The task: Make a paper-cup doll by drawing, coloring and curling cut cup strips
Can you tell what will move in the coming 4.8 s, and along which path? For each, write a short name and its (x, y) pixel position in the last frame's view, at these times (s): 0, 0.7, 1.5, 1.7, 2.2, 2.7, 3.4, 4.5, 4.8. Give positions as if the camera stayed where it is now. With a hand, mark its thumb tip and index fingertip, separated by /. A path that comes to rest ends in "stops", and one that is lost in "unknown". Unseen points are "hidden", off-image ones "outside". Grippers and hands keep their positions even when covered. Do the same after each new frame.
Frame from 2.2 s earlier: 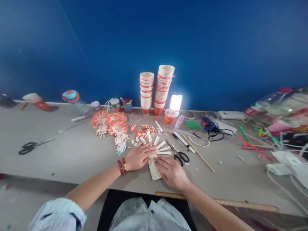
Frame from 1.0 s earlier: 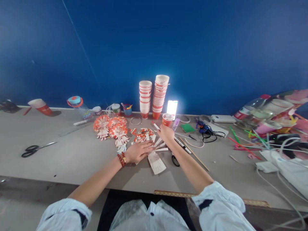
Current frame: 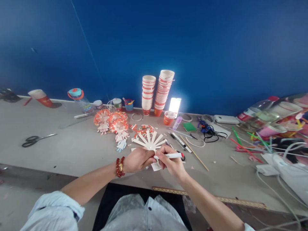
white marker with red cap: (168, 156) (169, 172) (163, 155) stops
left hand: (156, 163)/(152, 163) (148, 162)/(151, 159) stops
right hand: (157, 153)/(162, 161) (162, 164)/(157, 160) (157, 155)/(158, 156) stops

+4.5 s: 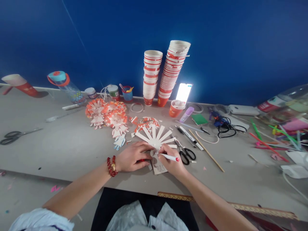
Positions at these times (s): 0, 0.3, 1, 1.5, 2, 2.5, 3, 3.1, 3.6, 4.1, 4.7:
white marker with red cap: (168, 157) (169, 156) (176, 158) (184, 159) (179, 163) (179, 158) (171, 154) (170, 156) (170, 152) (154, 115) (151, 114)
left hand: (149, 164)/(154, 160) (149, 164)/(154, 160) (157, 156)/(151, 157) (166, 162)/(156, 163) (167, 165)/(161, 164) (169, 151)/(166, 156) (169, 158)/(159, 159) (167, 157)/(159, 158) (171, 154)/(161, 153) (151, 113)/(149, 112) (152, 150)/(156, 150)
right hand: (161, 155)/(162, 157) (161, 154)/(162, 157) (168, 160)/(167, 158) (174, 159)/(173, 160) (171, 164)/(167, 162) (176, 157)/(172, 158) (178, 146)/(174, 153) (173, 145)/(171, 156) (175, 143)/(174, 153) (192, 137)/(187, 139) (201, 134)/(198, 134)

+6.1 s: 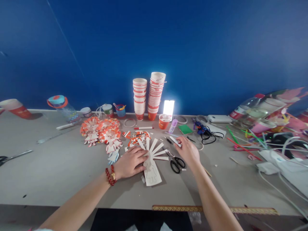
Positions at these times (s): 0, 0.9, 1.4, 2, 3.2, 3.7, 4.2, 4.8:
black and clear pen: (173, 145) (169, 143) (162, 155) (159, 154) stops
left hand: (147, 168)/(150, 158) (147, 174)/(151, 161) (147, 177)/(152, 160) (147, 178)/(152, 159) (146, 181)/(152, 161) stops
right hand: (176, 144)/(176, 141) (166, 145)/(158, 143) (154, 153)/(153, 152) (153, 153)/(151, 151) (154, 155)/(155, 157) stops

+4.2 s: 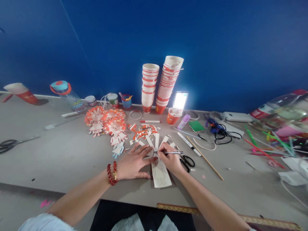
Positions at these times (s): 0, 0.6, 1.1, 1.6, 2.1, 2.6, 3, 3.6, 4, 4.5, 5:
black and clear pen: (169, 153) (169, 153) (169, 153) (169, 153) (169, 153) (170, 153) (169, 152) (174, 152) stops

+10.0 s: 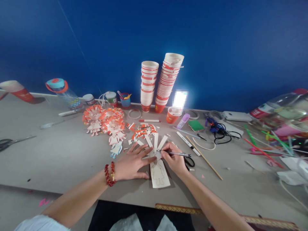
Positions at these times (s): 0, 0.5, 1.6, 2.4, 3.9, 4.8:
black and clear pen: (175, 153) (169, 154) (173, 153) (173, 154) (205, 158) (194, 147)
right hand: (163, 151)/(164, 153) (160, 153)/(161, 155) (163, 152)/(164, 155) (164, 151)/(164, 154) (192, 148)/(188, 144) (189, 146)/(192, 146)

